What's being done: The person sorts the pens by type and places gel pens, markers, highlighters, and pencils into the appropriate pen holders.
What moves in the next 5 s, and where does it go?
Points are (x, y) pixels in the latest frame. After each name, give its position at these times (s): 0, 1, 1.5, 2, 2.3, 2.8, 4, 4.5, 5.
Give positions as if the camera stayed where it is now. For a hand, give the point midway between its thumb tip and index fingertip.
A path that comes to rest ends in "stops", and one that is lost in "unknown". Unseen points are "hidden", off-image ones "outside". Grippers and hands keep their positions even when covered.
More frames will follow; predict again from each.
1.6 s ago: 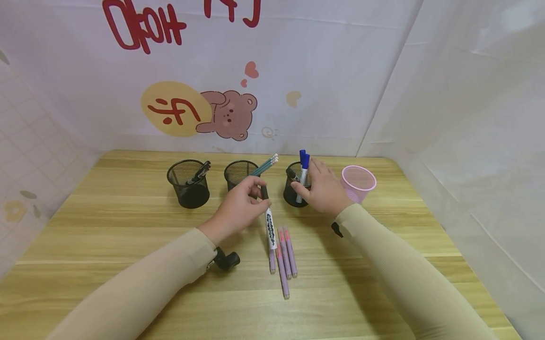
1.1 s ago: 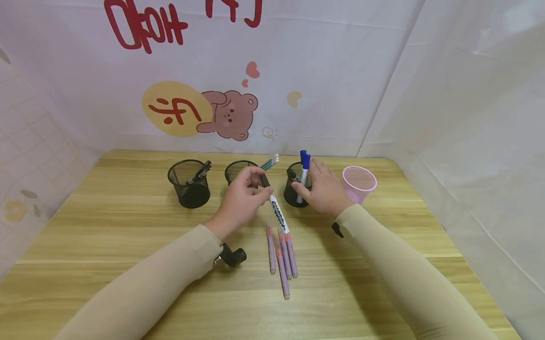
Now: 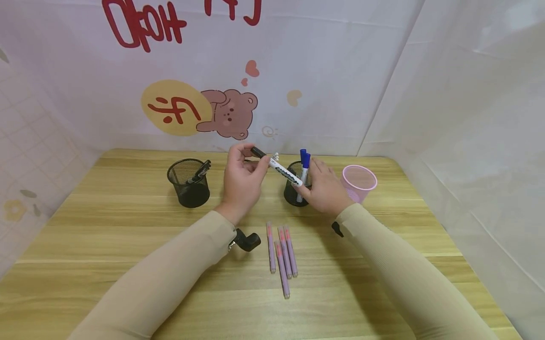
white marker with black cap: (278, 167) (290, 171) (296, 177) stops
left hand: (262, 151) (281, 157) (288, 162) (289, 165) (289, 166) (290, 176) (273, 215) (267, 223) (266, 227)

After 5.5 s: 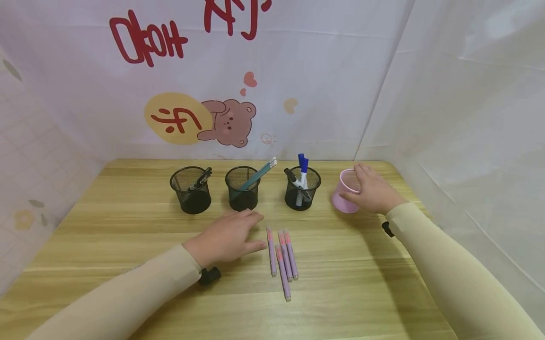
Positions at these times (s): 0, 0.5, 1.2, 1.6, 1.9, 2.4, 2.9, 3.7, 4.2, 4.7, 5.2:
purple and pink highlighter: (272, 252) (272, 252) (272, 253) (271, 251) (270, 251) (263, 249) (257, 251) (265, 234) (279, 218) (295, 203) (312, 188)
left hand: (265, 231) (268, 234) (273, 238) (272, 240) (270, 240) (271, 234) (269, 235) (277, 218) (289, 204) (302, 191) (314, 177)

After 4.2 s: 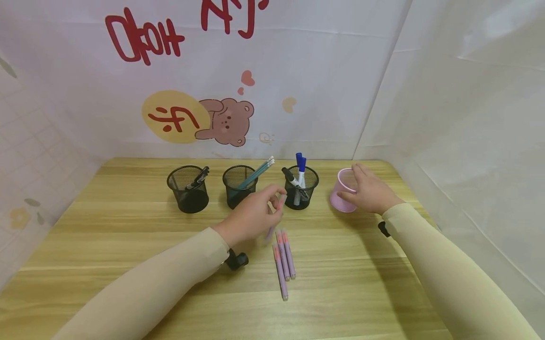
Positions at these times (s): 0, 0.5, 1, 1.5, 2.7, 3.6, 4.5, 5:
purple and pink highlighter: (276, 217) (292, 203) (310, 187) (327, 176) (341, 179) (347, 183) stops
left hand: (286, 203) (300, 191) (312, 176) (322, 162) (333, 165) (332, 179) (290, 216) (279, 250)

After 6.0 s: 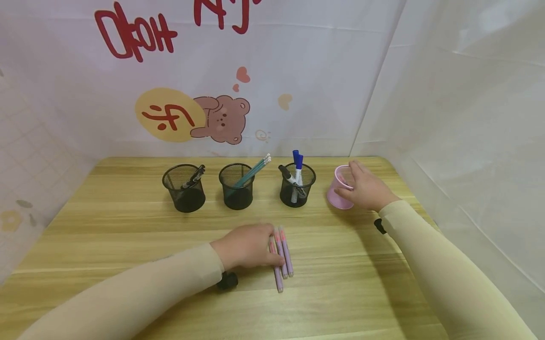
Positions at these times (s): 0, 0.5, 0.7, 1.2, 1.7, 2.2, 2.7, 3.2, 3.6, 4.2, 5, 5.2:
purple and pink highlighter: (277, 266) (262, 266) (260, 265) (261, 258) (264, 252) (267, 248) (273, 240) (278, 232) (281, 224) (293, 211) (317, 191) (323, 185)
left hand: (278, 253) (271, 252) (270, 250) (272, 242) (277, 233) (279, 227) (284, 220) (287, 213) (290, 207) (300, 197) (321, 178) (325, 171)

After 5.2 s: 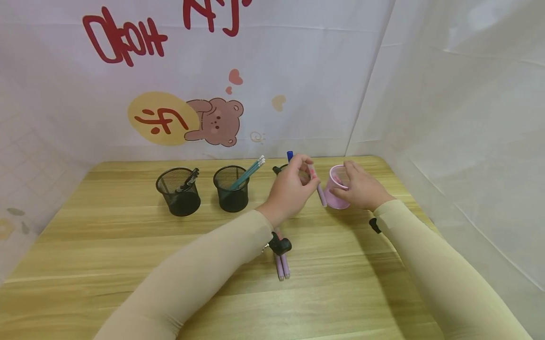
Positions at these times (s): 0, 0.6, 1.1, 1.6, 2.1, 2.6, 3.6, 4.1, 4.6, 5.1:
purple and pink highlighter: (318, 185) (327, 171) (334, 178) (341, 182) (341, 182) hidden hidden hidden hidden hidden
purple and pink highlighter: (278, 262) (278, 262) (278, 262) (278, 262) (278, 262) (278, 262) (278, 262) (277, 257) (263, 256) (259, 256)
left hand: (318, 171) (321, 159) (325, 164) (329, 170) (331, 176) (319, 195) (276, 231) (276, 240) (272, 242) (271, 240)

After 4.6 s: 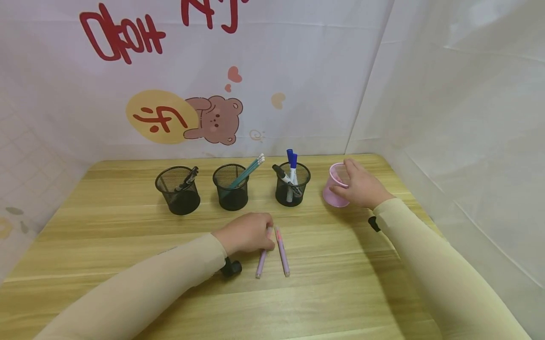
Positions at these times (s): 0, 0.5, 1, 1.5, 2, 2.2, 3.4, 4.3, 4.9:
purple and pink highlighter: (263, 255) (259, 254) (259, 250) (261, 245) (263, 239) (264, 237) (280, 218) (308, 186) (325, 173)
left hand: (272, 241) (271, 238) (272, 232) (273, 225) (275, 219) (276, 216) (289, 199) (311, 174) (322, 163)

